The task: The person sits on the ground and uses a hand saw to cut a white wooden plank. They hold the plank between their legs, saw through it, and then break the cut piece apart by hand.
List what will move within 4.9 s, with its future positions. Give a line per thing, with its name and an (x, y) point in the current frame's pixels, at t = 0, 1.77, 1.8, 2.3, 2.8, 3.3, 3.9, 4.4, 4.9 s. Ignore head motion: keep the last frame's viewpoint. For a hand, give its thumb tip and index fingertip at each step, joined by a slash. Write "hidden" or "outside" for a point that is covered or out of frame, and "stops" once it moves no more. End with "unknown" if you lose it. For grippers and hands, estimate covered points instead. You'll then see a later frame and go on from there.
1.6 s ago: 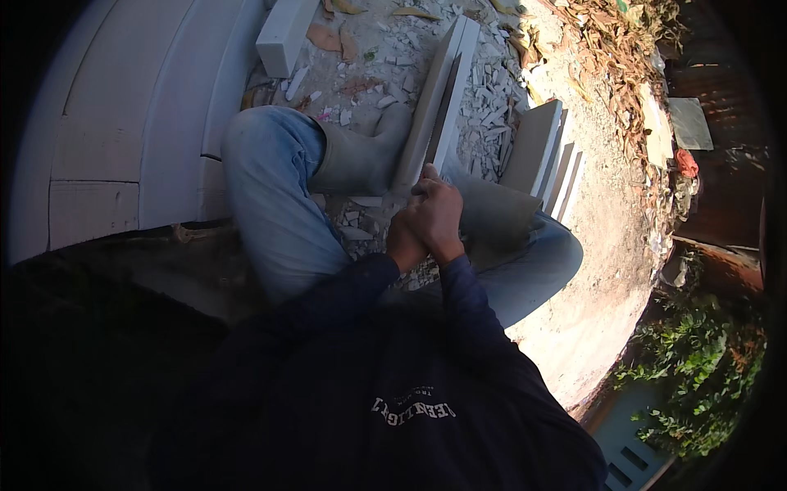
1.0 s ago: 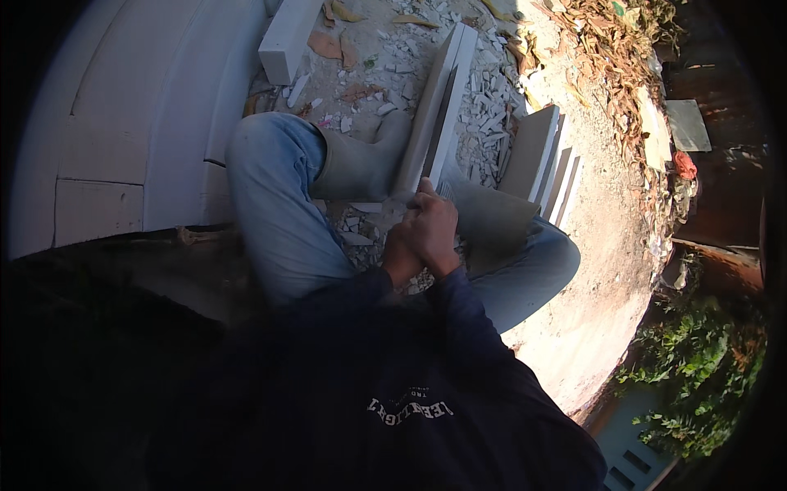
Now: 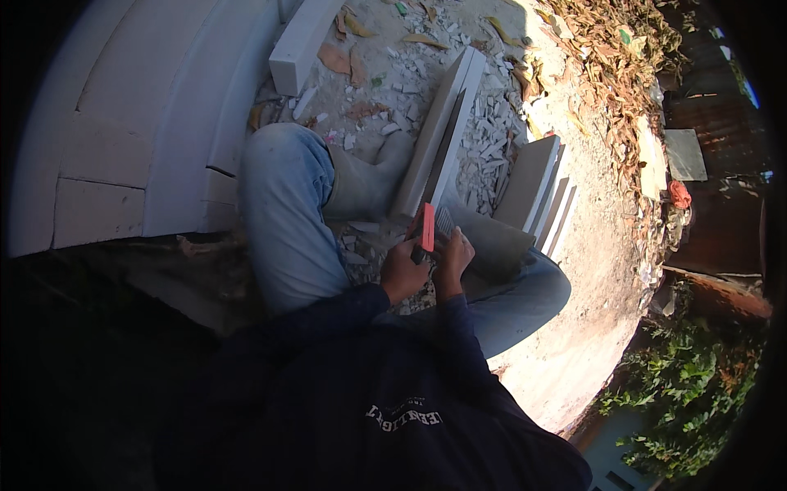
hand saw with red handle: (433, 190) (448, 125) (449, 119) (444, 135) (424, 172) (426, 176) (433, 149) (436, 139) (443, 127)
left hand: (430, 259)/(428, 246) (442, 190)/(436, 182) (445, 179)/(440, 174) (442, 201)/(434, 193) (424, 237)/(416, 221) (421, 242)/(414, 223) (433, 212)/(424, 196) (429, 199)/(423, 191) (431, 193)/(426, 184)
right hand: (455, 223)/(442, 225) (430, 161)/(442, 139) (434, 147)/(446, 127) (428, 168)/(437, 144) (404, 219)/(418, 187) (398, 232)/(414, 201) (416, 182)/(432, 153) (416, 176)/(432, 148) (421, 163)/(438, 137)

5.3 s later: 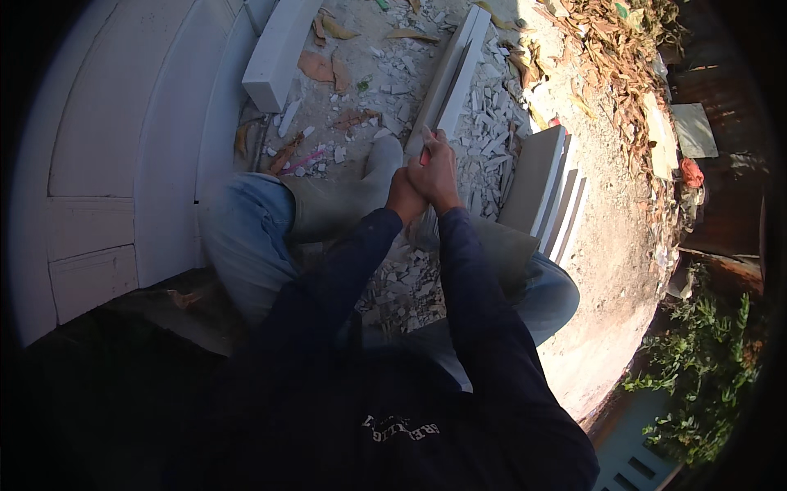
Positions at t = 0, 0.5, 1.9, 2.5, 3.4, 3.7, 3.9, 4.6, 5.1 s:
hand saw with red handle: (434, 120) (415, 182) (440, 170) (446, 142) (436, 167) (448, 133) (431, 175) (450, 131) (445, 129)
left hand: (434, 187)/(429, 179) (420, 248)/(411, 227) (431, 238)/(425, 227) (447, 205)/(435, 190) (437, 241)/(424, 227) (449, 189)/(439, 177) (431, 248)/(420, 234) (450, 203)/(440, 194) (447, 196)/(436, 188)
right hand: (419, 158)/(431, 130) (399, 232)/(408, 195) (419, 225)/(440, 191) (433, 182)/(444, 155) (418, 220)/(429, 190) (435, 166)/(444, 141) (414, 226)/(424, 193) (435, 177)/(445, 149) (431, 169)/(441, 140)

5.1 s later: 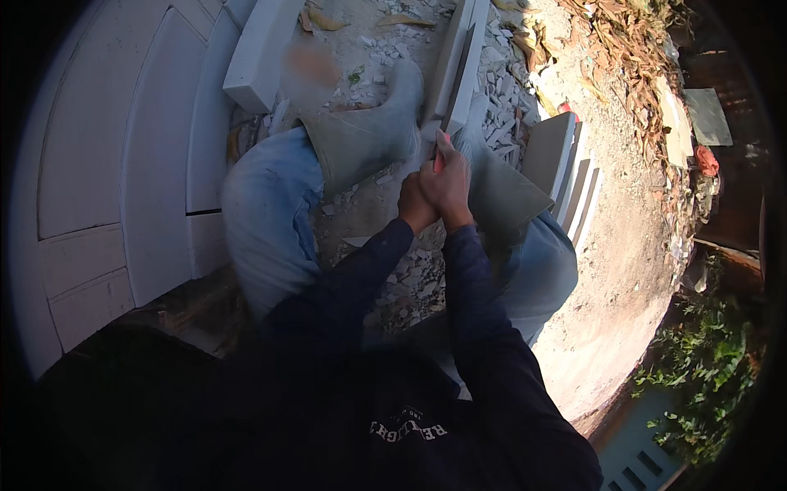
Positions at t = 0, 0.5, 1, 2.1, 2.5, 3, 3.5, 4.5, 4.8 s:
hand saw with red handle: (445, 119) (444, 135) (444, 127) (444, 117) (436, 128) (429, 133) (425, 149) (426, 158) (414, 203)
left hand: (450, 192)/(439, 183) (454, 206)/(440, 195) (453, 209)/(443, 201) (450, 191)/(436, 187) (438, 206)/(428, 198) (435, 207)/(424, 197) (427, 218)/(415, 211) (427, 227)/(417, 218) (417, 266)/(409, 252)
right hand: (430, 164)/(441, 132) (432, 180)/(436, 150) (435, 176)/(441, 148) (431, 161)/(441, 131) (419, 179)/(428, 149) (413, 181)/(427, 147) (408, 198)/(420, 164) (408, 206)/(418, 174) (393, 253)/(408, 218)

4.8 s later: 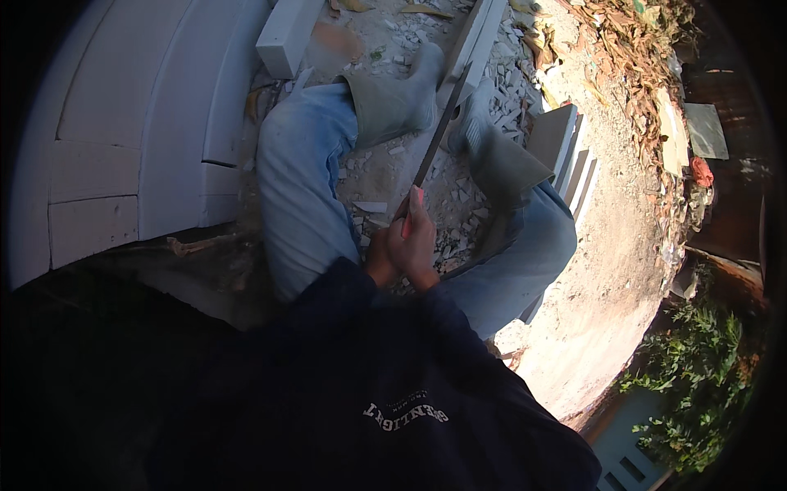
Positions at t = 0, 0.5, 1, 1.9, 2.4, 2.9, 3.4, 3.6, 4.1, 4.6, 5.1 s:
hand saw with red handle: (425, 166) (425, 158) (423, 164) (431, 170) (450, 107) (443, 116) (453, 103) (472, 70) (479, 46) (462, 69) (461, 73)
left hand: (424, 227)/(417, 214) (424, 229)/(413, 218) (422, 239)/(412, 210) (422, 258)/(414, 243) (444, 179)/(434, 168) (436, 177)/(425, 165) (451, 174)/(435, 157) (468, 136)/(457, 125) (481, 93)/(471, 87) (465, 117)/(450, 108) (461, 115)/(452, 103)
right hand: (403, 210)/(419, 178) (405, 208)/(418, 177) (404, 218)/(417, 183) (402, 247)/(421, 206) (429, 150)/(444, 125) (420, 160)/(434, 132) (434, 151)/(449, 122) (456, 108)/(469, 86) (468, 67)/(477, 58) (446, 95)/(449, 94) (446, 92)/(450, 95)

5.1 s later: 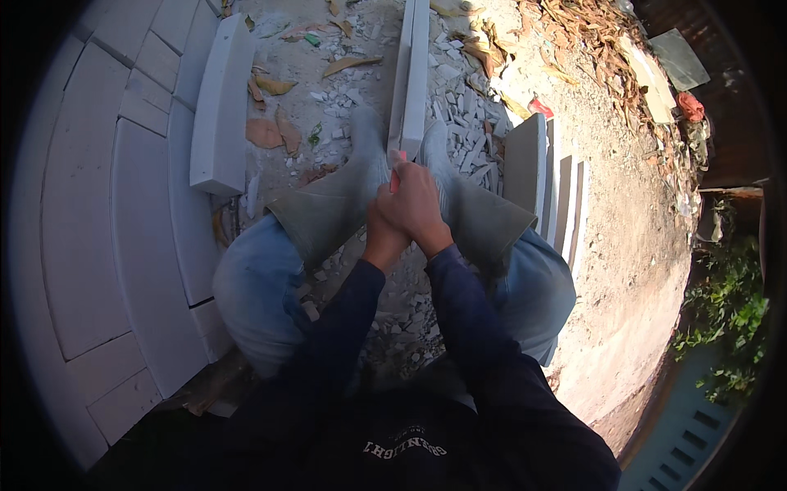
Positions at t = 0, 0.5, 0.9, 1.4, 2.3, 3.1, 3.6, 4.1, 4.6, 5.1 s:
hand saw with red handle: (401, 141) (402, 150) (411, 129) (407, 135) (416, 233) (410, 185) (413, 184) (415, 145) (418, 144) (412, 173)
left hand: (417, 189)/(404, 176) (427, 208)/(410, 197) (441, 193)/(426, 190) (430, 203)/(418, 195) (425, 326)/(413, 311) (425, 256)/(408, 239) (424, 257)/(408, 244) (433, 220)/(417, 203) (433, 233)/(418, 215) (430, 253)/(417, 240)
right hand: (389, 174)/(397, 174) (393, 201)/(397, 173) (412, 172)/(415, 145) (404, 187)/(408, 157) (399, 320)/(413, 278) (397, 247)/(406, 211) (396, 246)/(407, 208) (406, 200)/(413, 168) (404, 213)/(413, 181) (405, 239)/(413, 201)

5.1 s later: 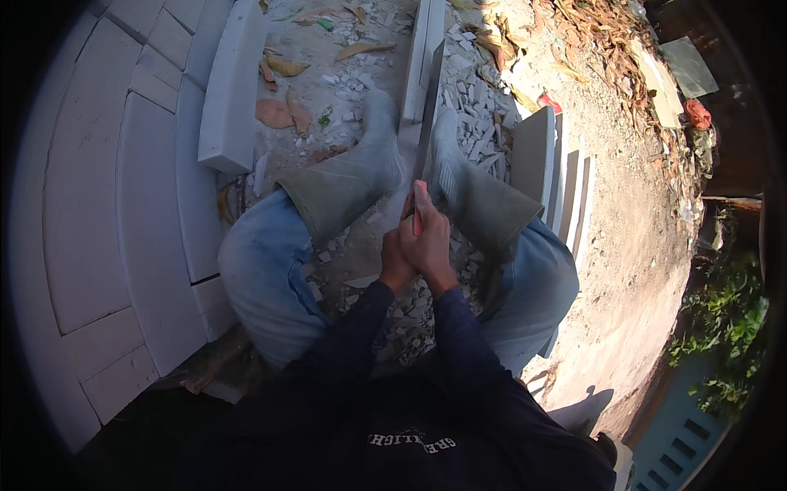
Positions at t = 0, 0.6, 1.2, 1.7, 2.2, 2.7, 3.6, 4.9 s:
hand saw with red handle: (422, 157) (427, 128) (426, 135) (423, 121) (423, 134) (423, 147) (345, 98) (358, 114)
left hand: (436, 237)/(423, 223) (437, 212)/(426, 197) (438, 204)/(428, 194) (438, 192)/(427, 181) (437, 209)/(427, 199) (429, 213)/(418, 204) (349, 192)/(344, 183) (362, 207)/(361, 201)
right hand: (413, 220)/(422, 184) (414, 189)/(422, 154) (417, 190)/(421, 155) (416, 173)/(422, 139) (416, 186)/(423, 151) (407, 205)/(415, 175) (424, 112)/(428, 100) (407, 135)/(445, 122)

